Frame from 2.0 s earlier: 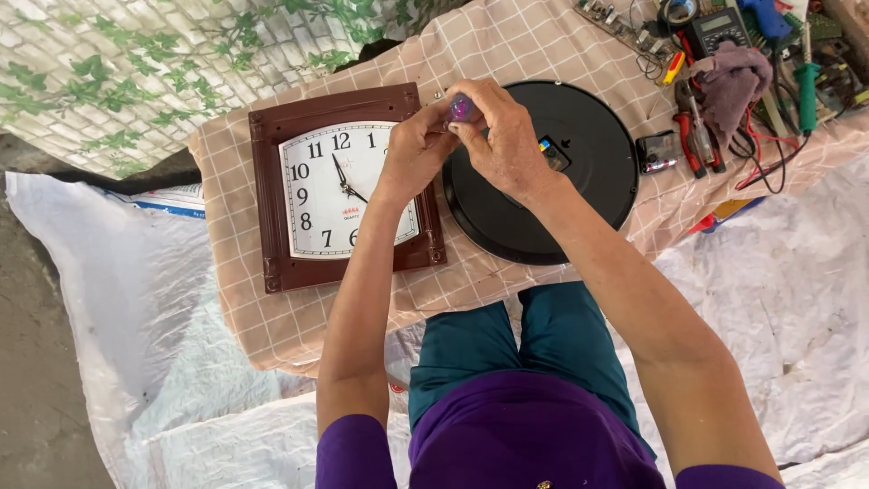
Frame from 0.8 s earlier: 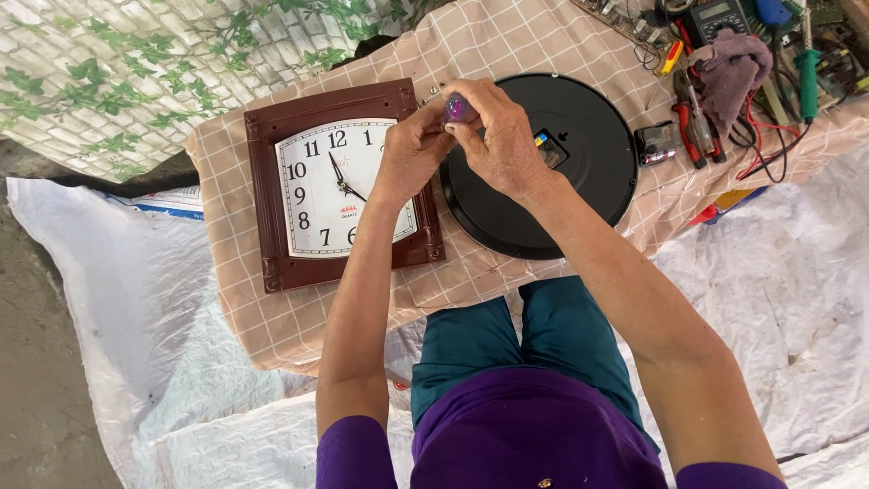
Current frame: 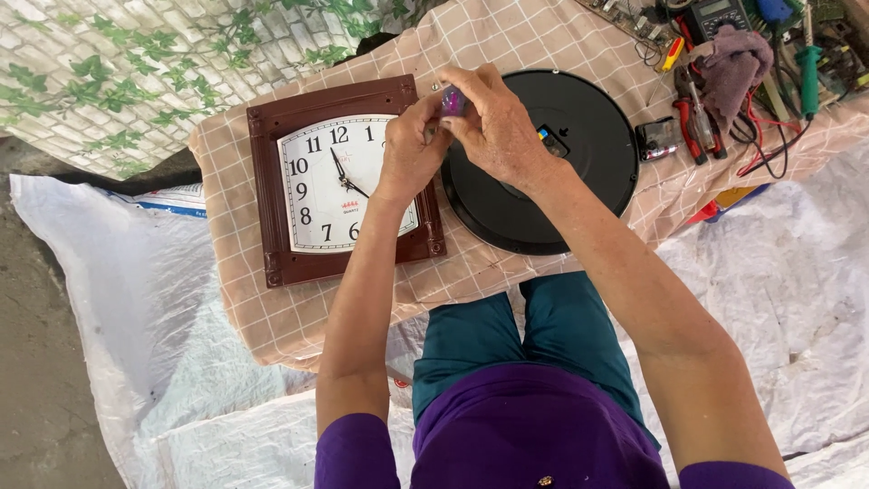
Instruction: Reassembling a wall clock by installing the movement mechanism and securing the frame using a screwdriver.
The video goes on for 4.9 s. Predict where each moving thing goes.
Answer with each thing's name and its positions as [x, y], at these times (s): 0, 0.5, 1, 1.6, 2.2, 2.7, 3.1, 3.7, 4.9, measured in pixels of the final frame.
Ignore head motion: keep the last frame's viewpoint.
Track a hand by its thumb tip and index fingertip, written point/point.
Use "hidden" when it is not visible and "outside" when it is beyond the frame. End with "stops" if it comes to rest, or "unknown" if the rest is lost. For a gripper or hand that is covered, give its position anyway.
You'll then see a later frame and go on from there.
left hand: [451, 125]/[457, 92] [453, 117]/[459, 81] [456, 116]/[460, 83] [456, 116]/[460, 79] [451, 113]/[457, 83] [458, 105]/[459, 93] [448, 115]/[444, 112] [447, 110]/[441, 103] [454, 114]/[446, 90]
right hand: [449, 121]/[440, 74] [442, 105]/[452, 81] [443, 106]/[452, 78] [442, 104]/[452, 82] [444, 104]/[445, 77] [450, 103]/[444, 67] [430, 93]/[443, 57] [433, 101]/[429, 62] [442, 114]/[434, 84]

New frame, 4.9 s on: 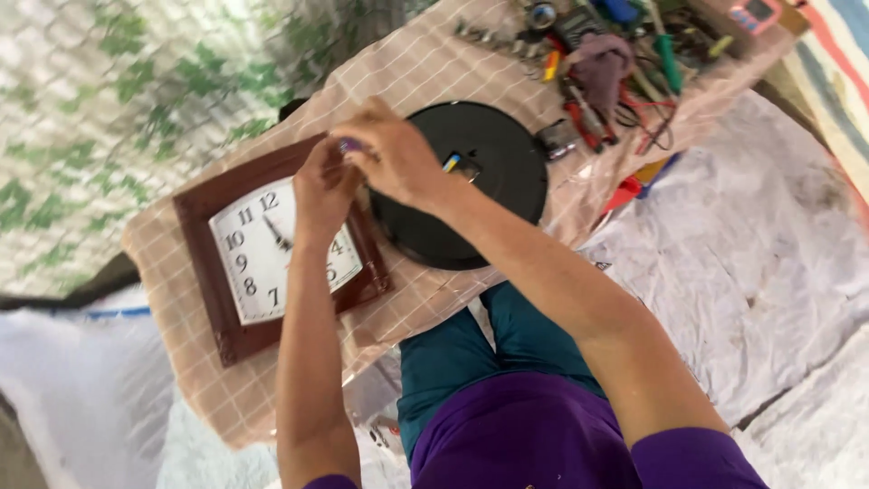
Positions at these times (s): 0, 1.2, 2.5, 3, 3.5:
purple-handled screwdriver: [350, 147] [367, 151] [361, 151] [361, 147] [375, 153]
left hand: [362, 160]/[350, 141] [375, 165]/[366, 155] [372, 171]/[373, 155] [373, 164]/[371, 159] [386, 171]/[372, 159]
right hand: [351, 162]/[334, 139] [366, 160]/[340, 142] [358, 165]/[330, 142] [354, 164]/[345, 129] [354, 167]/[352, 137]

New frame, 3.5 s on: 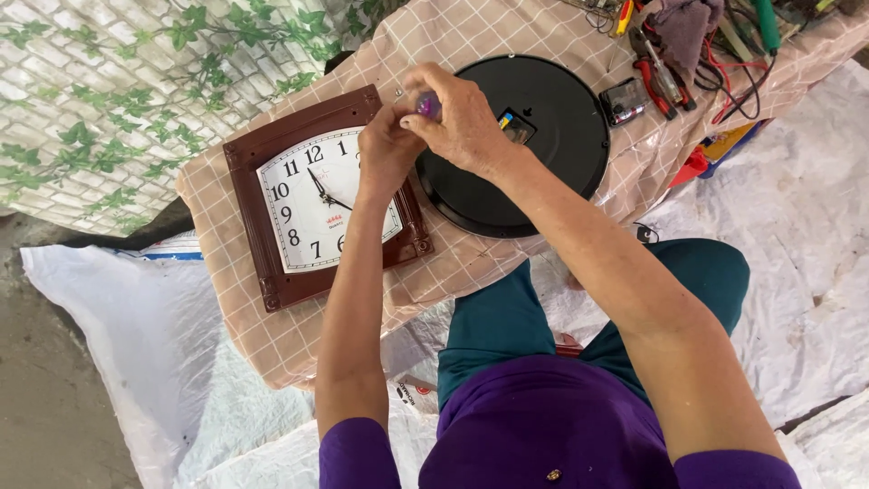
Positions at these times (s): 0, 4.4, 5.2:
left hand: [435, 129]/[422, 115] [493, 220]/[500, 210] [492, 220]/[493, 208]

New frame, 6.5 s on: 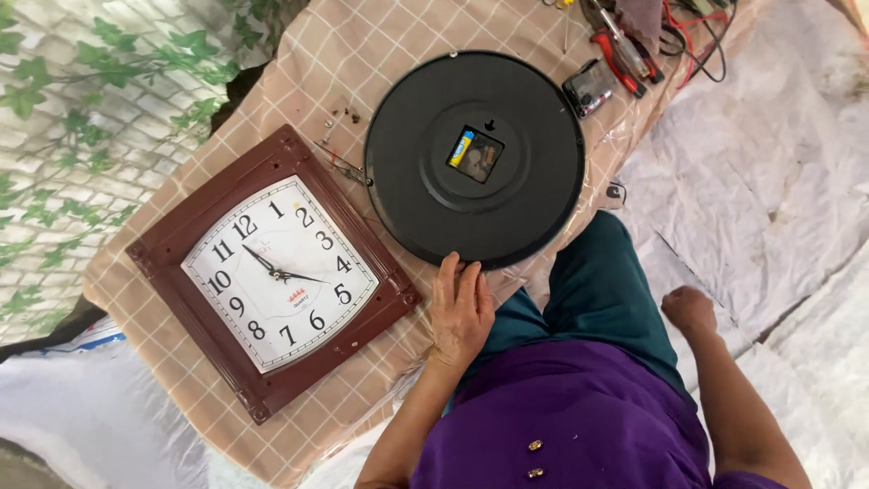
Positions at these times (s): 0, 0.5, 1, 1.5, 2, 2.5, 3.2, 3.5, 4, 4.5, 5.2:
purple-handled screwdriver: hidden [686, 263] hidden hidden hidden hidden [672, 235] [693, 247] [707, 265] [706, 261] [713, 262]
left hand: [479, 276]/[477, 264] [481, 280]/[477, 266] [482, 278]/[478, 265] [399, 257]/[413, 225] [360, 178]/[367, 182] [358, 181]/[367, 190] [359, 182]/[370, 184] [356, 188]/[370, 185] [352, 178]/[364, 189] [357, 191]/[365, 188] [354, 188]/[370, 199]
right hand: [664, 296]/[668, 296] [688, 271]/[687, 269] [678, 318]/[674, 320] [675, 316]/[665, 319] [672, 322]/[667, 321] [666, 251]/[663, 245] [666, 230]/[660, 224] [685, 235]/[679, 228] [698, 252]/[694, 248] [695, 247]/[693, 242] [708, 247]/[703, 243]

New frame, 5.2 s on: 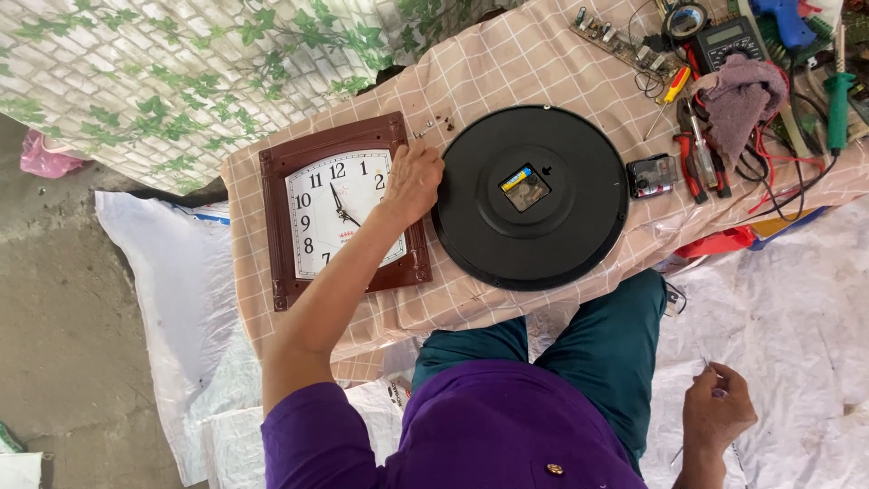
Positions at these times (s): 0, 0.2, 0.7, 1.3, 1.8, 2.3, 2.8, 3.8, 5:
purple-handled screwdriver: [717, 387] [720, 385] [725, 396] [726, 396] [740, 383] [674, 265] [639, 258] [620, 220] [580, 61]
left hand: [422, 173]/[429, 185] [425, 175]/[431, 180] [427, 171]/[428, 182] [431, 173]/[429, 182] [427, 171]/[429, 178] [430, 163]/[427, 172] [413, 127]/[419, 129] [598, 230]/[617, 211] [533, 114]/[548, 95]
right hand: [717, 371]/[715, 365] [721, 367]/[721, 364] [727, 380]/[724, 373] [727, 379]/[724, 374] [752, 350]/[741, 345] [784, 244]/[765, 253] [725, 242]/[704, 244] [699, 186]/[678, 188] [569, 53]/[578, 52]

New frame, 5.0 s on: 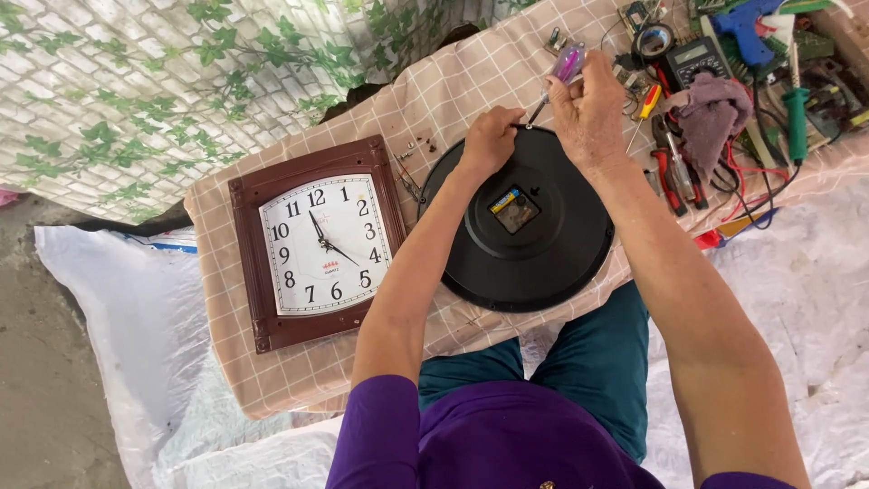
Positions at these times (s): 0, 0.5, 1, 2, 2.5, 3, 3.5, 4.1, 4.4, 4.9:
purple-handled screwdriver: [557, 79] [551, 82] [533, 66] [535, 71] [533, 72] [531, 76] [537, 79] stops
left hand: [509, 128]/[523, 109] [512, 127]/[525, 120] [512, 77]/[497, 35] [555, 33]/[545, 36] [549, 42]/[537, 39] [553, 51]/[536, 51] [560, 59]/[541, 57] [565, 62]/[547, 33] [567, 65]/[550, 58] [567, 58]/[554, 54]
right hand: [551, 75]/[559, 73] [543, 75]/[560, 77] [522, 66]/[544, 56] [536, 56]/[540, 44] [528, 63]/[539, 44] [525, 69]/[528, 55] [537, 75]/[542, 51] [544, 77]/[547, 71] [540, 79]/[549, 55] [544, 82]/[548, 69]

